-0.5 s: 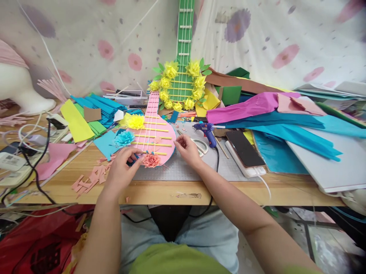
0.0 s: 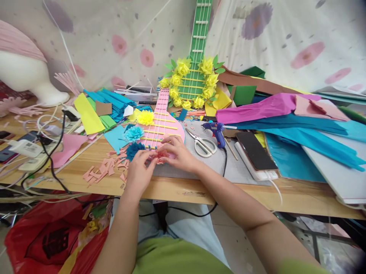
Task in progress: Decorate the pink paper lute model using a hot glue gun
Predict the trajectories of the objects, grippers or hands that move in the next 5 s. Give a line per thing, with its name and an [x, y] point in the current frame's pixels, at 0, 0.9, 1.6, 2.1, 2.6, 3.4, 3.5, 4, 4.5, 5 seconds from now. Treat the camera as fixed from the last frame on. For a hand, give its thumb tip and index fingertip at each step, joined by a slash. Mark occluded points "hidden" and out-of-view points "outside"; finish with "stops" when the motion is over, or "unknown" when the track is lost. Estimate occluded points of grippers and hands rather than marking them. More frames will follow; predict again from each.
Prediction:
blue hot glue gun: [216, 132] [216, 132] [216, 132] [216, 132] [216, 132] [216, 131] [216, 130] [216, 127] [195, 135] [190, 137]
left hand: [155, 158]/[157, 155] [155, 157]/[159, 151] [156, 153]/[157, 145] [154, 145]/[155, 139] [157, 139]/[157, 136] [164, 138]/[165, 133] [164, 137]/[165, 131] [165, 134]/[164, 133] [163, 136]/[160, 131] [165, 136]/[160, 131]
right hand: [159, 159]/[157, 154] [159, 160]/[158, 154] [160, 155]/[162, 150] [182, 142]/[183, 140] [194, 137]/[199, 140] [211, 137]/[219, 137] [208, 137]/[214, 133] [210, 130]/[214, 131] [188, 141]/[193, 144] [185, 143]/[187, 144]

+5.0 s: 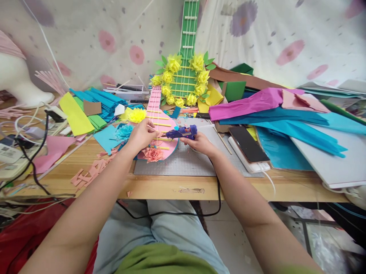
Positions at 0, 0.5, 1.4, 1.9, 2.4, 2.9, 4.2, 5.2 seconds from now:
blue hot glue gun: [184, 133] [186, 132] [189, 131] [188, 130] [208, 119] [207, 124] stops
left hand: [158, 134]/[154, 129] [160, 134]/[154, 129] [161, 134]/[155, 129] [163, 135]/[157, 130] [165, 134]/[157, 129] [162, 127]/[156, 121] [162, 136]/[165, 133] [126, 102]/[119, 103]
right hand: [179, 140]/[182, 141] [180, 137]/[184, 140] [184, 137]/[189, 141] [183, 137]/[188, 140] [201, 121]/[203, 126] [201, 129]/[207, 129] [162, 139]/[162, 126] [175, 119]/[180, 116]

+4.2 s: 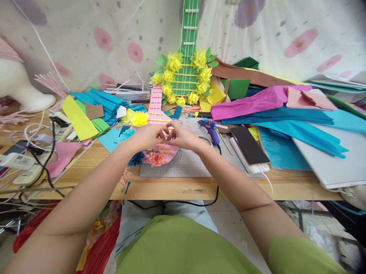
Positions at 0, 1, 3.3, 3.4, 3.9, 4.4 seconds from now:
pink paper lute with flowers: [157, 120] [157, 120] [159, 111] [160, 108] stops
left hand: [165, 142]/[167, 138] [128, 108]/[121, 108] [134, 98]/[129, 106] [135, 97]/[130, 104] [139, 103]/[135, 106] [166, 141]/[172, 133]
right hand: [165, 144]/[164, 131] [177, 125]/[182, 120] [186, 113]/[194, 111] [183, 112]/[191, 110] [176, 114]/[183, 112] [179, 121]/[185, 118]

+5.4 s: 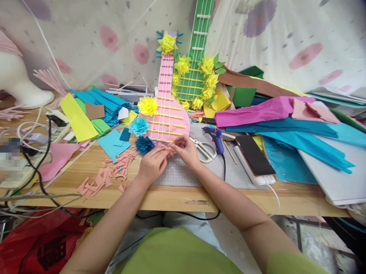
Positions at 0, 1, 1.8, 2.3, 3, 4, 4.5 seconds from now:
pink paper lute with flowers: [164, 111] [164, 111] [164, 111] [164, 111] [164, 111] [160, 107] [155, 102]
left hand: [164, 157]/[172, 152] [163, 157]/[171, 152] [162, 157]/[171, 150] [167, 153]/[169, 142] [145, 139]/[143, 128] unknown
right hand: [170, 144]/[175, 142] [173, 149]/[172, 144] [173, 152]/[169, 146] [174, 152]/[170, 144] [188, 138]/[187, 134] [187, 117]/[184, 123] [181, 104]/[180, 110]

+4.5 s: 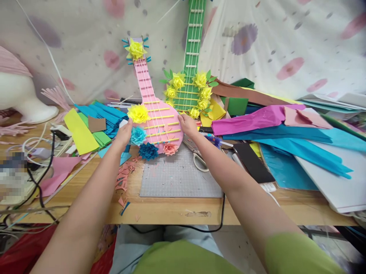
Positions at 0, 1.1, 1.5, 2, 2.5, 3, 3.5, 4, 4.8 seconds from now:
small pink paper petal: hidden hidden hidden hidden [175, 142] [166, 143] [164, 145] [165, 144] [173, 146]
right hand: [179, 116]/[178, 121] [194, 148]/[190, 150] [203, 155]/[200, 154] [192, 151]/[191, 151] [175, 146]/[177, 139] [177, 136]/[176, 132] [182, 137]/[178, 133] [186, 143]/[182, 138] [208, 148]/[213, 147]

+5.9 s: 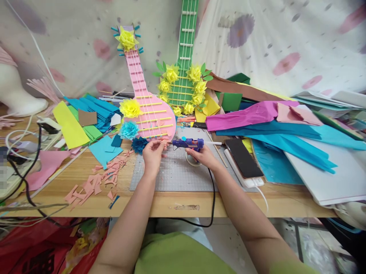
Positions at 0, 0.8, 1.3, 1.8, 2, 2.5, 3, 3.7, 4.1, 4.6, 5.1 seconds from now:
blue hot glue gun: [190, 144] [191, 142] [190, 144] [204, 134] [202, 135] stops
small pink paper petal: [166, 142] [168, 141] [167, 141] [151, 132] [148, 129] [158, 135] hidden hidden hidden hidden hidden
left hand: [166, 141]/[163, 142] [168, 142]/[164, 143] [167, 141]/[164, 143] [152, 131]/[148, 132] [150, 128]/[146, 128] [158, 138]/[157, 126] [164, 141]/[166, 119] [162, 141]/[167, 134] [160, 150]/[166, 142] [160, 152]/[167, 144] [160, 151]/[166, 145]
right hand: [184, 149]/[188, 153] [185, 147]/[189, 151] [185, 149]/[186, 151] [199, 137]/[201, 137] [196, 138]/[200, 139] [205, 125]/[208, 121] [166, 140]/[163, 135] [176, 129]/[179, 126] [169, 136]/[167, 133] [166, 137]/[166, 137] [164, 140]/[165, 138]

